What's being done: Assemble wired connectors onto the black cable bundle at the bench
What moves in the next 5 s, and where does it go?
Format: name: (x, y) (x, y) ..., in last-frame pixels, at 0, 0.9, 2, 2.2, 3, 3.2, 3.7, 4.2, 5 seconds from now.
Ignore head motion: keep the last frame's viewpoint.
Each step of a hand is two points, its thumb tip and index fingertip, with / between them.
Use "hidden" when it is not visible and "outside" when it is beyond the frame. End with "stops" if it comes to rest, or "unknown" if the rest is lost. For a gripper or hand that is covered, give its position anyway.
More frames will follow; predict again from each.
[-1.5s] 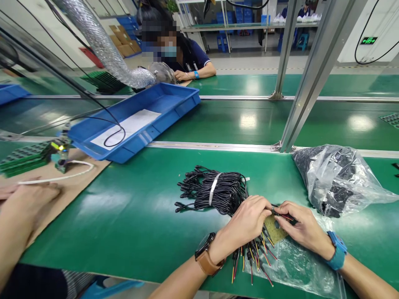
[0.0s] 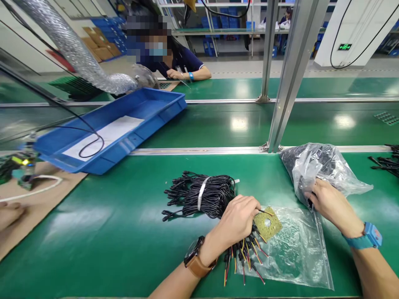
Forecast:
left hand: (255, 209)/(259, 214) (253, 213)/(255, 219) (247, 213)/(255, 216) (247, 213)/(255, 216) (254, 214)/(258, 217) (255, 214)/(255, 220) (249, 214)/(253, 222) (246, 213)/(254, 218) (265, 219)/(267, 220)
right hand: (308, 192)/(309, 195) (309, 192)/(311, 196) (273, 227)/(270, 232) (272, 226)/(268, 230) (272, 231)/(269, 234) (278, 222)/(275, 227) (274, 226)/(272, 232) (275, 223)/(272, 227) (278, 211)/(271, 208)

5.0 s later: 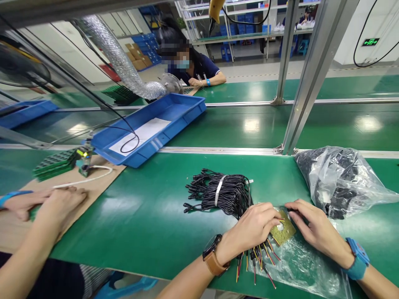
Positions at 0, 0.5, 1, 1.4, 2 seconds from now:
small black connector: (289, 210) (285, 218) stops
right hand: (292, 214)/(284, 210) (286, 222)/(279, 219) (286, 222)/(282, 219) (286, 221)/(283, 221) (287, 222)/(281, 222)

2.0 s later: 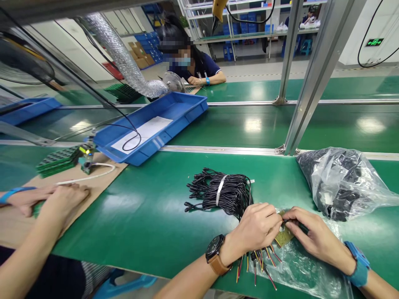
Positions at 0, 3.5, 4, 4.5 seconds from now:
small black connector: (286, 220) hidden hidden (278, 211)

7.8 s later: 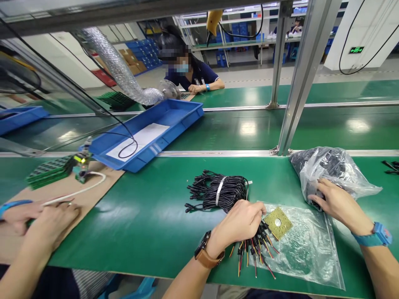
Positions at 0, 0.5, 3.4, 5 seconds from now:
black cable bundle with white tie and bare wire ends: hidden hidden outside (219, 191)
left hand: (256, 213)/(264, 217) (237, 209)/(234, 172) unknown
right hand: (311, 193)/(313, 193) (313, 192)/(316, 196) outside (226, 208)/(208, 190)

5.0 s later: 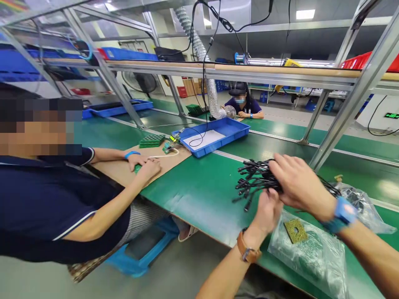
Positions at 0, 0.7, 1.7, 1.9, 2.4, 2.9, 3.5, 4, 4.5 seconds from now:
black cable bundle with white tie and bare wire ends: (274, 177) (259, 187) stops
left hand: (276, 187)/(289, 182) (270, 207)/(274, 206) (286, 203)/(288, 208) (288, 212)/(287, 214) (287, 220)/(286, 222) (285, 220)/(283, 224) (288, 222)/(283, 223) (292, 221)/(289, 221) (302, 222)/(303, 224)
right hand: (277, 187)/(270, 174) (321, 215)/(330, 230) (334, 219)/(329, 218) (332, 219)/(328, 216) (333, 220)/(329, 215) (337, 220)/(335, 219) (310, 226)/(306, 229) (310, 217)/(305, 213) (308, 214)/(303, 209)

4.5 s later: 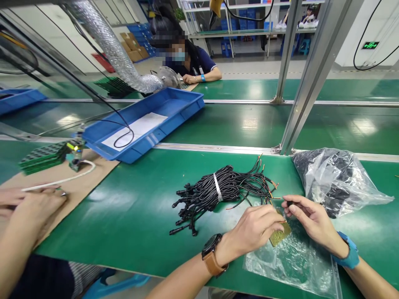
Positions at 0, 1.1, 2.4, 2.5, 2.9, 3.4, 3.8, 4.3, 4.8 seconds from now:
small black connector: (290, 203) (284, 214) (280, 214) (280, 213) (278, 215) (277, 212) (278, 214) (276, 210) (246, 243)
left hand: (283, 225)/(284, 224) (279, 216)/(280, 221) (273, 212)/(271, 220) (274, 211)/(274, 216) (268, 211)/(271, 217) (267, 209)/(268, 216) (267, 210)/(269, 217) (268, 207)/(269, 214) (252, 204)/(262, 208)
right hand: (290, 208)/(283, 199) (285, 218)/(280, 216) (278, 218)/(275, 218) (279, 217)/(277, 218) (277, 218)/(275, 220) (278, 216)/(275, 217) (277, 219)/(274, 219) (284, 222)/(280, 212) (319, 194)/(318, 190)

